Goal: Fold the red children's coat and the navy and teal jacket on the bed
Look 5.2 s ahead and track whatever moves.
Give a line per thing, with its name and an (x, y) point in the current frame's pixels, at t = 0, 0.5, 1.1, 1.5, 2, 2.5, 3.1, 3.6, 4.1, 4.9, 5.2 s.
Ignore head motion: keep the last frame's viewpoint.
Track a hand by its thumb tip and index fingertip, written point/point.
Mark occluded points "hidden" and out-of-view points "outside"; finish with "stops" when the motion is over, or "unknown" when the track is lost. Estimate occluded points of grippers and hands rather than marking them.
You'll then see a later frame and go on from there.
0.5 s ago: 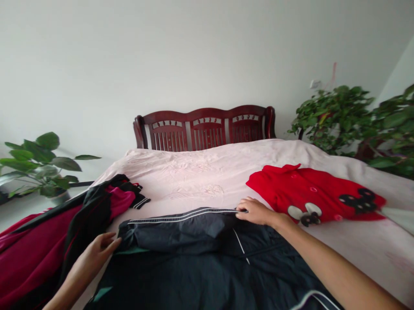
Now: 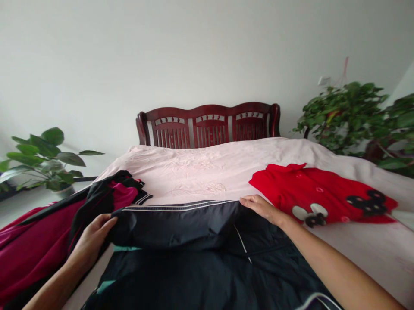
navy and teal jacket: (210, 261) (210, 263) (214, 266) (218, 269) (212, 267) (209, 271) (207, 279) (208, 279) (209, 281) (205, 274) (206, 275)
right hand: (239, 199)/(249, 209) (236, 201)/(246, 209) (239, 206)/(245, 211) (242, 207)/(252, 214) (244, 207)/(241, 201) (230, 220)/(227, 208) (230, 233)/(230, 233) (220, 270)/(221, 266) (228, 263)/(224, 254) (232, 254)/(232, 234) (235, 255)/(236, 236)

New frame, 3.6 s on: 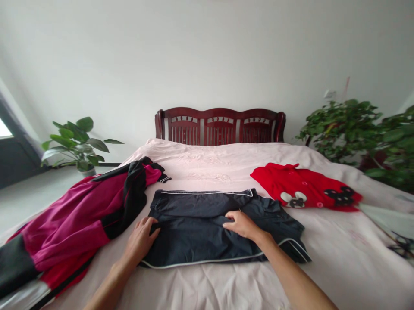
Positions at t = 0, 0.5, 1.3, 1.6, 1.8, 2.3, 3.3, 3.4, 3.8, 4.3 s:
left hand: (158, 227)/(157, 224) (157, 225)/(156, 221) (177, 225)/(178, 212) (178, 225)/(178, 212) (178, 225)/(178, 212) (177, 225)/(177, 215) (180, 178)/(184, 180) (181, 177)/(186, 178) (232, 247)/(238, 235) (243, 277)/(247, 249)
right hand: (225, 223)/(226, 223) (231, 219)/(228, 215) (233, 218)/(234, 207) (236, 219)/(236, 209) (225, 213)/(226, 200) (228, 211)/(229, 204) (237, 210)/(237, 218) (241, 201)/(241, 208) (236, 213)/(240, 207) (246, 206)/(248, 196)

